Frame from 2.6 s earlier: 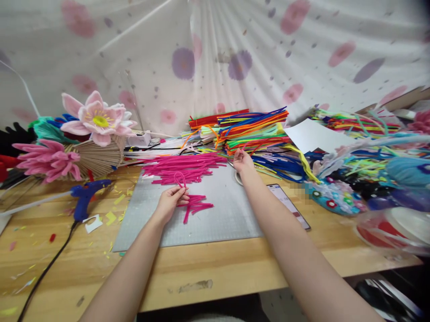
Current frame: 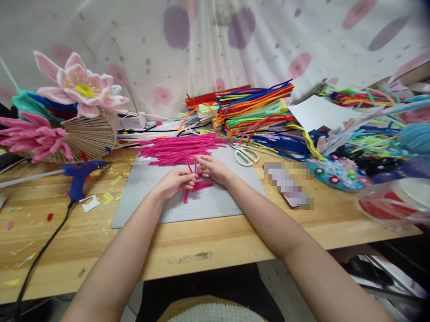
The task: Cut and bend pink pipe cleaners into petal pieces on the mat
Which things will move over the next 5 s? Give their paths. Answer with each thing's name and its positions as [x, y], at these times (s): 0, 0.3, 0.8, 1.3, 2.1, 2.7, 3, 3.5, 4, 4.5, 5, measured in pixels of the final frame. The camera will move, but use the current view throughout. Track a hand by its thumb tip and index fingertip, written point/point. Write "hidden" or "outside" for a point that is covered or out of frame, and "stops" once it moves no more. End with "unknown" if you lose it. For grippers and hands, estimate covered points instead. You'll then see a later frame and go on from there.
pink pipe cleaner: [192, 165] [200, 168] [201, 168] [201, 168] [192, 181] [192, 181] [192, 181] [192, 181] [192, 181] hidden hidden
left hand: [213, 176]/[212, 178] [221, 180]/[222, 180] [220, 178]/[221, 178] [219, 179]/[220, 180] [193, 165]/[192, 163] [189, 160]/[190, 160] [193, 158]/[194, 157] [186, 158]/[184, 149] [195, 161]/[196, 158] [210, 167]/[212, 168] [214, 172]/[214, 173]
right hand: [212, 159]/[208, 161] [215, 157]/[207, 162] [215, 155]/[213, 158] [217, 156]/[218, 158] [219, 158]/[220, 165] [218, 161]/[217, 163] [216, 160]/[215, 147] [224, 154]/[222, 155] [223, 153]/[222, 156] [211, 163]/[214, 165] [209, 165]/[213, 168]

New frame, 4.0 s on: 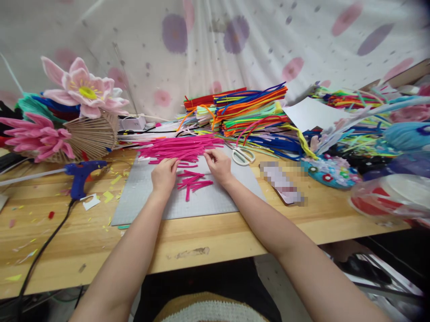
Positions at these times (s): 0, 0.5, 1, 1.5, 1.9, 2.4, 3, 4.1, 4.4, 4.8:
pink pipe cleaner: [191, 158] [189, 165] [188, 163] [195, 165] [201, 166] [203, 169] [202, 168] [204, 176] stops
pink pipe cleaner: hidden hidden hidden [175, 166] [175, 166] [175, 166] [175, 166] [177, 163] [189, 163] [190, 161]
left hand: [194, 160]/[195, 158] [208, 166]/[210, 167] [212, 171]/[212, 172] [216, 174]/[214, 176] [218, 177]/[219, 177] [220, 179]/[223, 178] [219, 179]/[221, 177] [186, 161]/[187, 161] [199, 162]/[201, 162] [199, 160]/[201, 161]
right hand: [221, 152]/[219, 155] [209, 162]/[212, 165] [207, 164]/[211, 167] [212, 155]/[206, 157] [216, 152]/[211, 159] [215, 155]/[215, 158] [215, 156]/[216, 157] [212, 158]/[215, 163] [211, 162]/[211, 161] [215, 155]/[215, 159]

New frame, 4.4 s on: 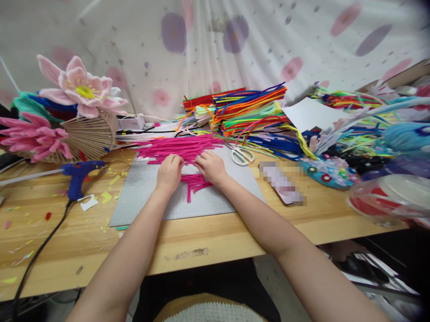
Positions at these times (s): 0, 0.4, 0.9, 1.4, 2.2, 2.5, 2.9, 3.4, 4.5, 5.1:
pink pipe cleaner: [188, 163] [189, 161] [193, 159] [193, 161] [199, 166] [200, 167] [203, 168] [190, 173] [190, 173] hidden
left hand: [198, 162]/[200, 162] [198, 160]/[200, 161] [208, 168]/[212, 168] [210, 171]/[214, 170] [214, 176]/[219, 175] [218, 178]/[221, 177] [222, 179]/[224, 179] [193, 161]/[196, 167] [192, 159]/[195, 157] [208, 165]/[209, 166]
right hand: [210, 163]/[210, 161] [214, 155]/[214, 159] [212, 155]/[215, 158] [210, 157]/[214, 160] [217, 151]/[212, 157] [215, 152]/[213, 158] [215, 154]/[220, 159] [210, 161]/[215, 164] [217, 154]/[217, 157] [207, 158]/[212, 161]

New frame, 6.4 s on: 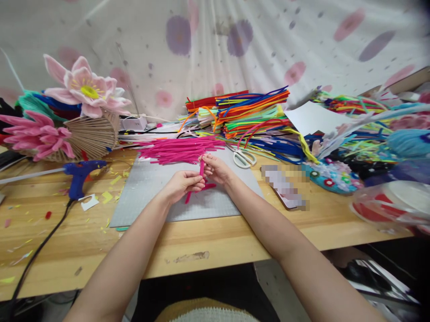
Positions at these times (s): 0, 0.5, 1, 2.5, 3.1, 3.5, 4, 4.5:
pink pipe cleaner: [202, 167] [202, 169] [189, 177] hidden hidden hidden hidden hidden
left hand: [220, 177]/[220, 178] [220, 178]/[220, 179] [195, 163]/[194, 162] [206, 159]/[211, 156] [196, 155]/[198, 141] [199, 160]/[200, 159] [212, 167]/[213, 166] [211, 168]/[213, 170]
right hand: [217, 156]/[217, 159] [218, 155]/[220, 159] [211, 167]/[214, 170] [222, 158]/[220, 155] [229, 155]/[227, 155] [222, 154]/[220, 155] [210, 163]/[216, 162] [213, 160]/[217, 161]

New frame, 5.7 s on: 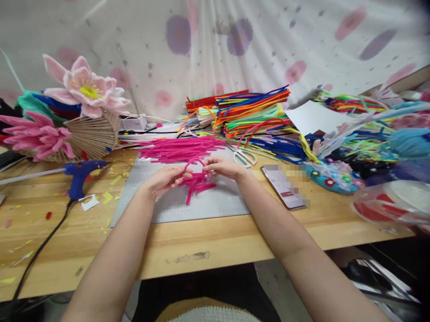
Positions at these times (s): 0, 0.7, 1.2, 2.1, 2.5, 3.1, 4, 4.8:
pink pipe cleaner: [195, 162] [193, 158] [193, 161] [204, 167] [203, 175] [203, 175] [203, 175] hidden
pink pipe cleaner: hidden hidden hidden hidden hidden [186, 161] [195, 156] [198, 160]
left hand: [202, 166]/[206, 171] [213, 168]/[213, 166] [217, 171]/[216, 172] [224, 176]/[223, 176] [209, 164]/[207, 163] [192, 164]/[190, 158] [204, 160]/[205, 160] [217, 169]/[217, 170]
right hand: [220, 168]/[223, 168] [209, 161]/[216, 161] [210, 162]/[215, 164] [217, 153]/[215, 158] [219, 153]/[217, 155] [221, 153]/[224, 161] [217, 151]/[219, 156] [216, 154]/[220, 159]

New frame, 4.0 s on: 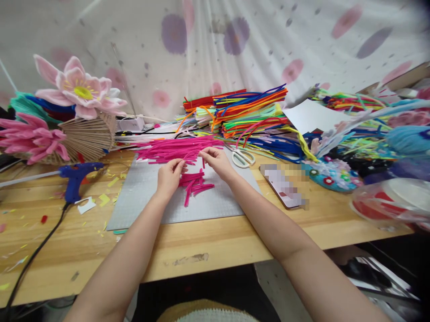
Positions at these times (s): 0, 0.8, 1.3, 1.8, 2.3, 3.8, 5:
pink pipe cleaner: [193, 157] [196, 161] [200, 163] [202, 163] [201, 164] hidden hidden
pink pipe cleaner: hidden hidden hidden hidden hidden [171, 163] [182, 165]
left hand: [201, 161]/[203, 161] [215, 170]/[215, 171] [210, 170]/[212, 170] [212, 172]/[214, 172] [211, 172]/[214, 170] [193, 166]/[192, 162] [198, 162]/[200, 156]
right hand: [215, 151]/[217, 156] [214, 154]/[218, 160] [223, 148]/[212, 151] [219, 150]/[218, 154] [219, 152]/[220, 153] [213, 158]/[217, 170] [214, 160]/[213, 160]

